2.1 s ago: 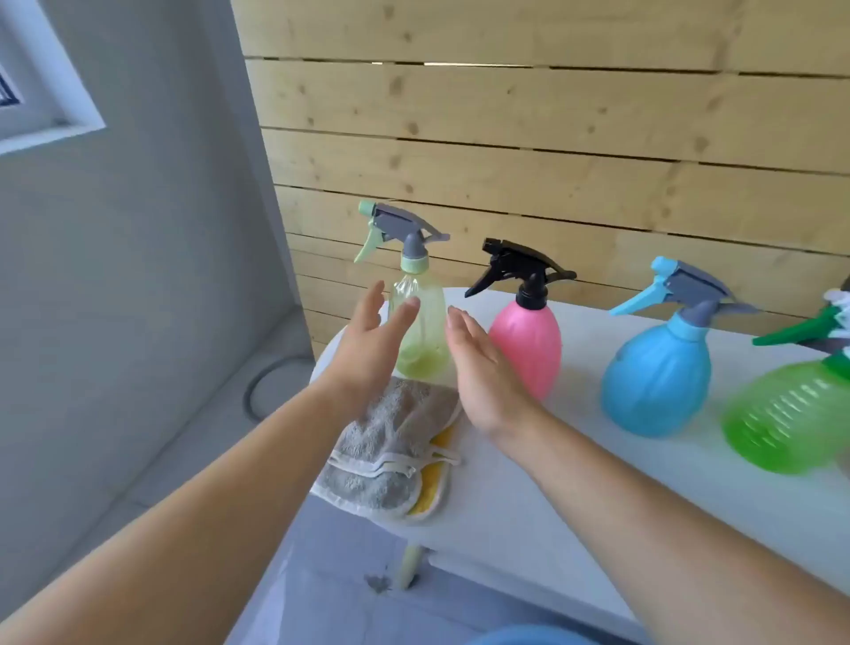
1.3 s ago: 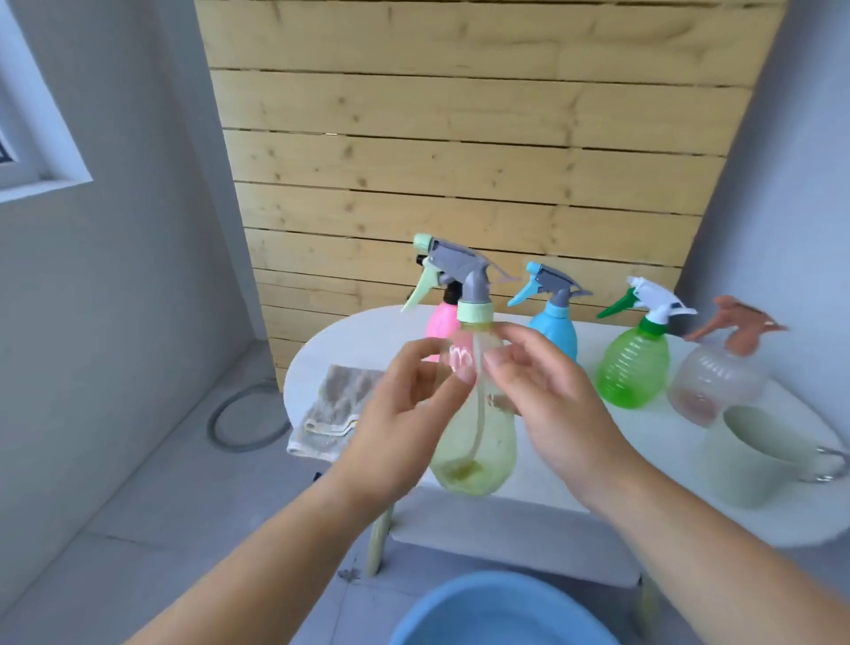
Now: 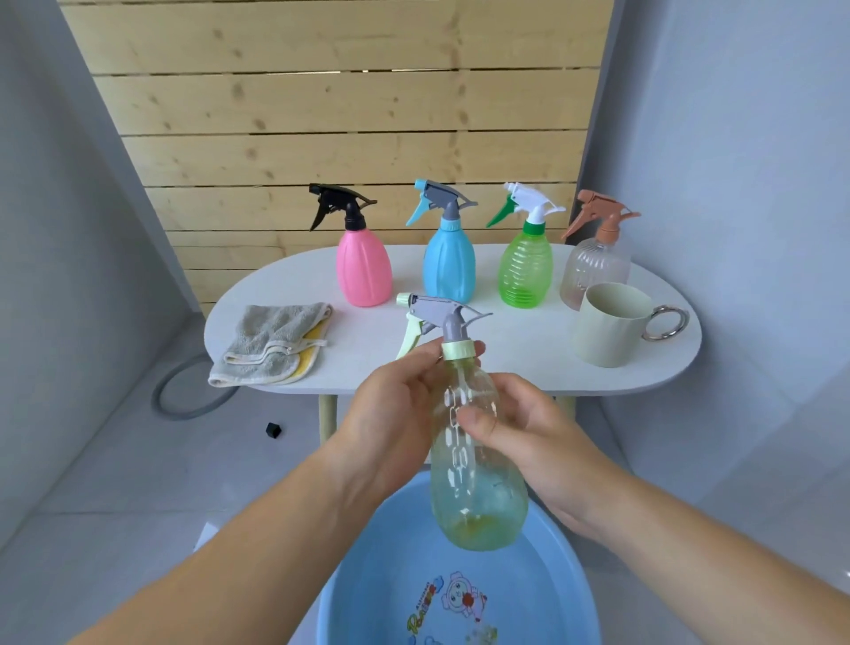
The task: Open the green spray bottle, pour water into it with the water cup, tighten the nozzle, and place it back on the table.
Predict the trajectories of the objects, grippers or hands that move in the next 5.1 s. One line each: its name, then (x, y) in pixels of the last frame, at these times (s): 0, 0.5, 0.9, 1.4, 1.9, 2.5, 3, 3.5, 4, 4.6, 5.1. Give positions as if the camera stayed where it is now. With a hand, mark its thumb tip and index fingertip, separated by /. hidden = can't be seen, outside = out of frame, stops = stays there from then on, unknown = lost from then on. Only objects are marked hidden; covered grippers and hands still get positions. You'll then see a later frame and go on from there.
pale green translucent bottle: (475, 459) (477, 461) (476, 461) (503, 512) (534, 456) (516, 406) (504, 405) (499, 432) (477, 447) (425, 548) (416, 587)
gray and pale green spray nozzle: (437, 317) (438, 321) (431, 321) (392, 291) (448, 311) (466, 329) stops
cream mug with gold ring handle: (612, 324) (612, 324) (612, 324) (612, 324) (612, 324) (612, 324) (612, 324) (609, 321) (570, 339) (488, 546) (484, 567)
left hand: (440, 355)/(474, 355) (451, 347)/(475, 356) (440, 356)/(470, 362) (414, 317)/(422, 314) (437, 328)/(433, 329) (462, 329)/(452, 310) (514, 407)/(501, 377) (519, 437)/(500, 404) (490, 456)/(474, 414) (445, 573)/(419, 518) (434, 611)/(404, 559)
right hand: (455, 416)/(458, 394) (459, 419)/(459, 396) (456, 422)/(458, 400) (461, 495)/(469, 447) (501, 455)/(506, 402) (493, 398)/(512, 355) (525, 340)/(498, 346) (677, 308)/(661, 327) (632, 355)/(631, 375) (520, 541)/(524, 563) (509, 557)/(521, 581)

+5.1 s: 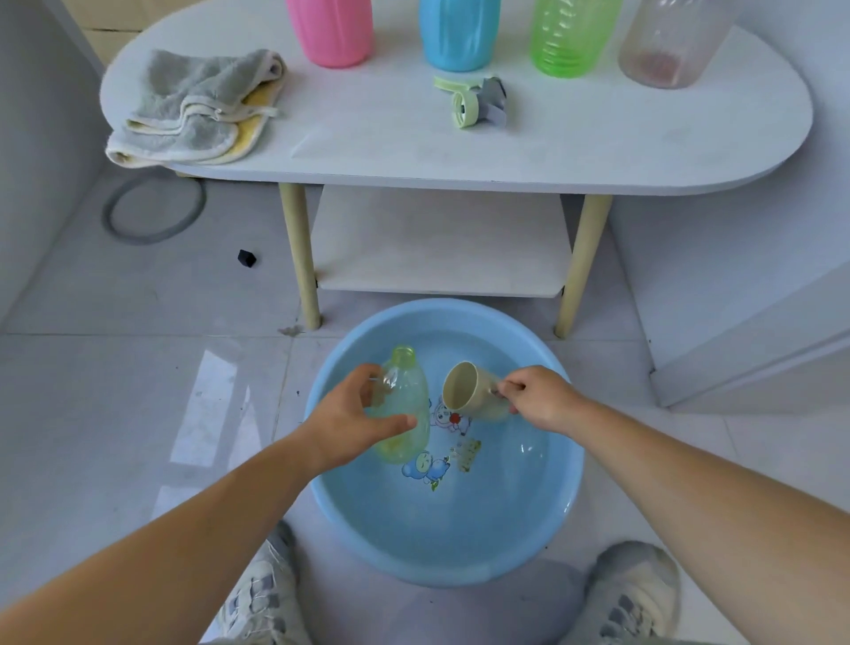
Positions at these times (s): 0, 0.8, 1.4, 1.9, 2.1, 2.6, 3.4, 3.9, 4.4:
pale green translucent bottle: (402, 406) (399, 402) (394, 408) (382, 408) (379, 404) (388, 398) (393, 391) stops
cream mug with gold ring handle: (474, 391) (464, 389) (465, 371) (454, 374) (452, 369) (460, 319) (445, 291) (447, 286) (447, 281)
left hand: (420, 426)/(390, 381) (411, 417)/(389, 377) (409, 423)/(387, 385) (398, 424)/(376, 383) (399, 423)/(370, 378) (403, 420)/(379, 360) (408, 410)/(386, 353) stops
right hand: (502, 382)/(511, 404) (492, 382)/(501, 404) (487, 386)/(509, 405) (482, 378)/(486, 399) (489, 367)/(488, 386) (527, 320)/(522, 351) (507, 299)/(502, 322) (509, 295)/(498, 315) (506, 293)/(495, 301)

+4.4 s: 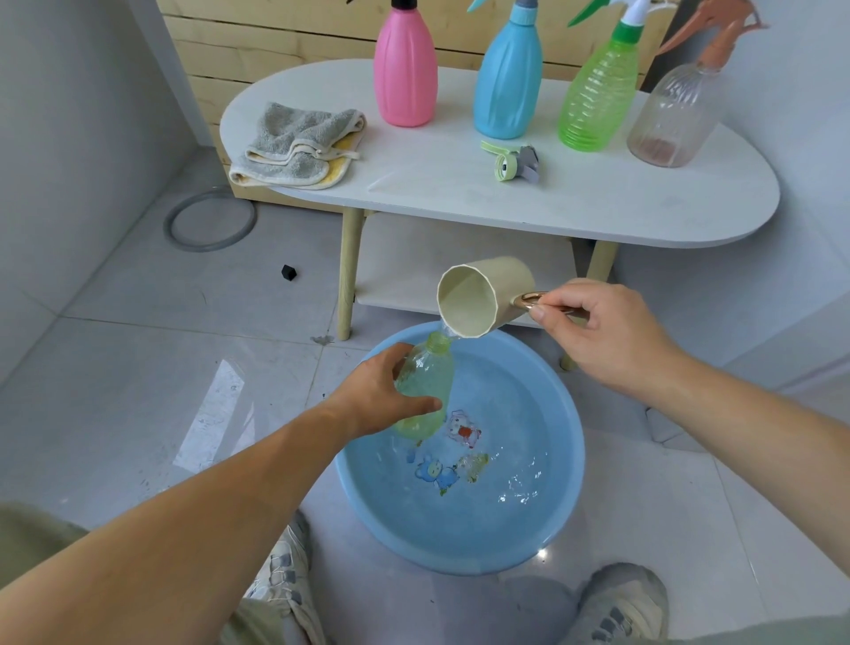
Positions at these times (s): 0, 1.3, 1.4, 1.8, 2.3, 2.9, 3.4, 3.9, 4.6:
pale green translucent bottle: (425, 387) (426, 393) (426, 393) (427, 393) (417, 404) (416, 418) (417, 418) (417, 419) (410, 419)
cream mug with gold ring handle: (483, 295) (479, 280) (478, 279) (469, 282) (490, 344) (465, 374) (457, 376) stops
left hand: (440, 404)/(420, 357) (440, 407)/(422, 360) (441, 408)/(423, 362) (441, 407)/(423, 361) (432, 421)/(413, 372) (426, 435)/(415, 393) (427, 434)/(419, 393) (427, 435)/(419, 396) (421, 435)/(411, 395)
right hand: (533, 305)/(524, 311) (533, 313)/(528, 317) (532, 311)/(529, 319) (526, 320)/(527, 320) (516, 346)/(538, 371) (491, 388)/(505, 401) (490, 389)/(498, 399) (490, 394)/(501, 404) (486, 383)/(497, 402)

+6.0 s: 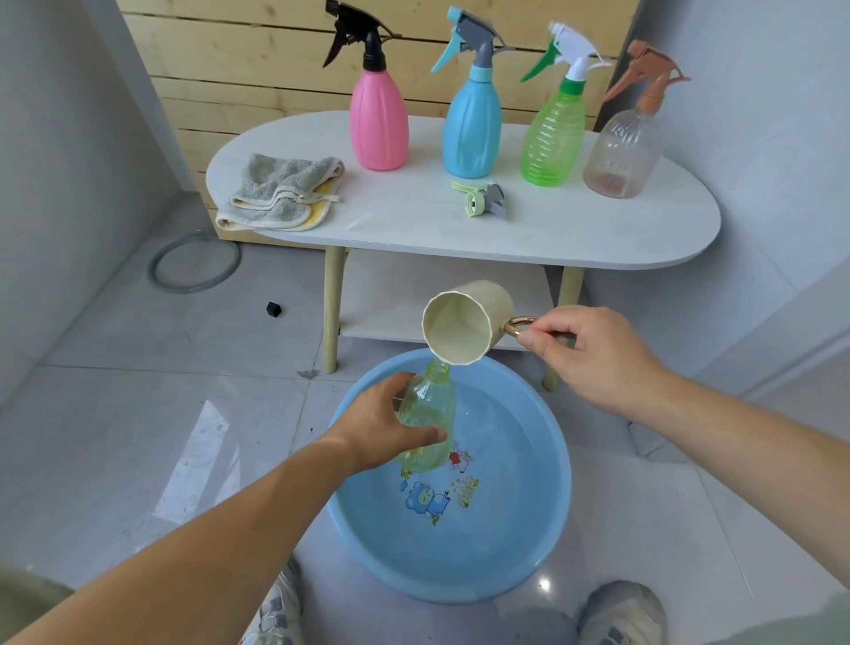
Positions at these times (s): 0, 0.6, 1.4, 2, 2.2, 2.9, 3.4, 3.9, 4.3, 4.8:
pale green translucent bottle: (429, 416) (427, 416) (423, 418) (421, 419) (421, 420) (410, 450) (413, 451) (413, 449) (409, 449) (411, 437)
cream mug with gold ring handle: (467, 321) (468, 309) (460, 304) (452, 306) (445, 308) (456, 382) (443, 395) (442, 402) (444, 408) (452, 374)
left hand: (445, 434)/(426, 393) (443, 431)/(424, 389) (440, 433)/(420, 388) (438, 433)/(418, 388) (438, 433)/(414, 386) (424, 465)/(410, 421) (426, 469)/(413, 429) (424, 468)/(415, 426) (420, 467)/(411, 426) (426, 456)/(414, 413)
right hand: (522, 331)/(515, 343) (520, 327)/(521, 343) (515, 329)/(518, 339) (505, 334)/(515, 336) (503, 338)/(514, 338) (487, 383)/(503, 398) (471, 417)/(481, 427) (470, 423)/(483, 433) (470, 418)/(492, 432) (492, 373)/(493, 392)

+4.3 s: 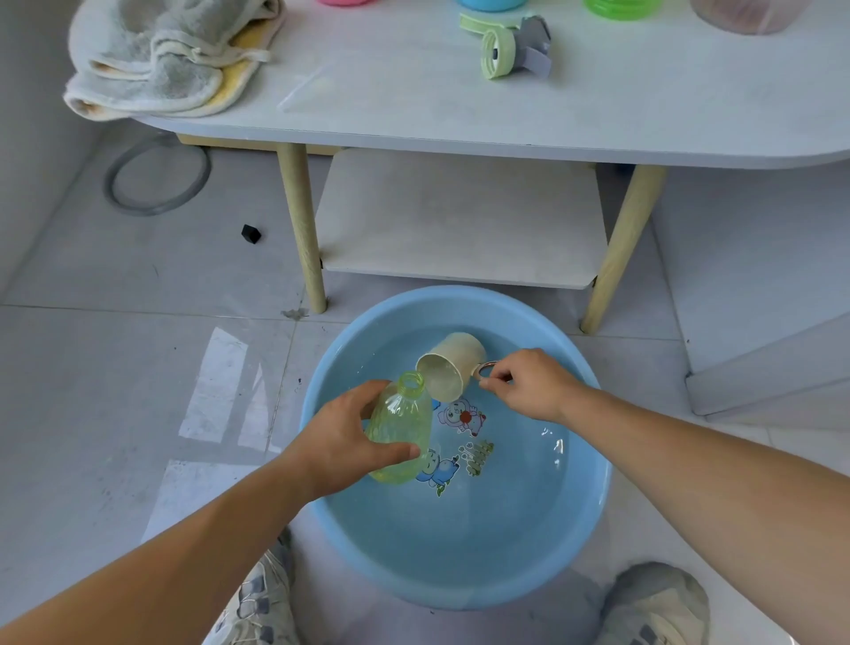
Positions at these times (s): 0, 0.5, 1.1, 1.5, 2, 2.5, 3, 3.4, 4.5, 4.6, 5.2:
cream mug with gold ring handle: (452, 366) (458, 335) (482, 276) (492, 280) (490, 278) (493, 270) (494, 263) (495, 256) (485, 237) (482, 235) (472, 210)
left hand: (415, 451)/(405, 399) (415, 462)/(404, 392) (416, 459)/(400, 370) (438, 468)/(411, 375) (439, 460)/(415, 369) (444, 470)/(418, 377) (442, 486)/(418, 383) stops
right hand: (485, 379)/(513, 397) (516, 335)/(517, 362) (619, 277)/(607, 346) (633, 286)/(613, 344) (640, 288)/(625, 348) (630, 283)/(619, 327) (631, 285)/(612, 311) (623, 287)/(612, 309) (626, 302)/(631, 333) (624, 300)/(631, 330) (629, 305)/(628, 306)

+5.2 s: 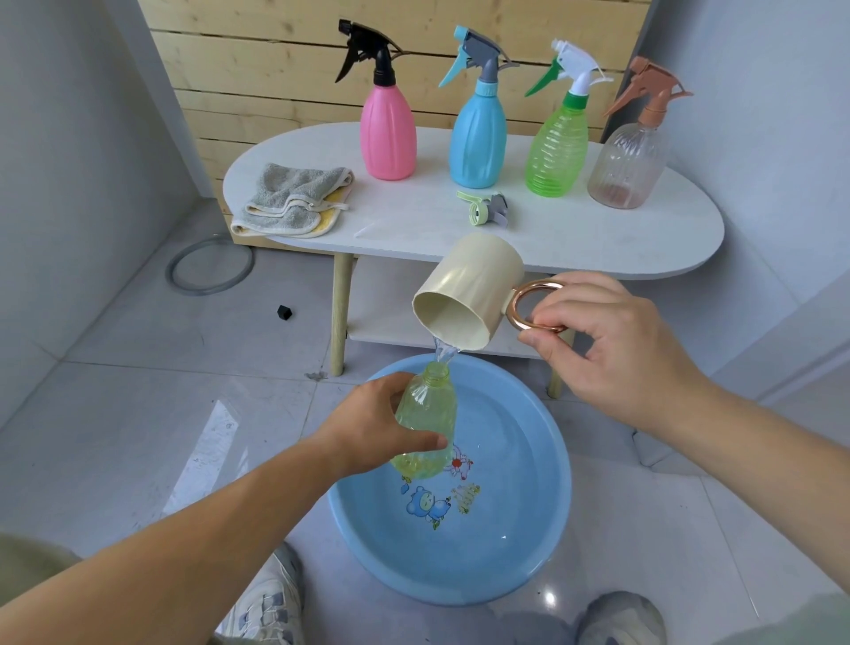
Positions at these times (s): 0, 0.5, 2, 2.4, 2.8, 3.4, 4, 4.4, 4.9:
pale green translucent bottle: (426, 420) (425, 421) (419, 447) (415, 439) (420, 410) (442, 400) stops
cream mug with gold ring handle: (467, 290) (452, 301) (450, 411) (447, 406) (472, 325) (486, 283) (491, 283) (486, 284) (483, 280)
left hand: (449, 447)/(430, 396) (446, 446)/(427, 392) (432, 470)/(423, 421) (429, 462)/(419, 411) (437, 434)/(423, 380) (464, 423)/(445, 365) stops
right hand: (529, 326)/(537, 334) (513, 338)/(525, 344) (472, 431)/(490, 442) (470, 406)/(489, 426) (516, 325)/(517, 347) (553, 299)/(545, 309) (555, 306)/(553, 314) (549, 309)/(553, 322) (545, 310)/(550, 319)

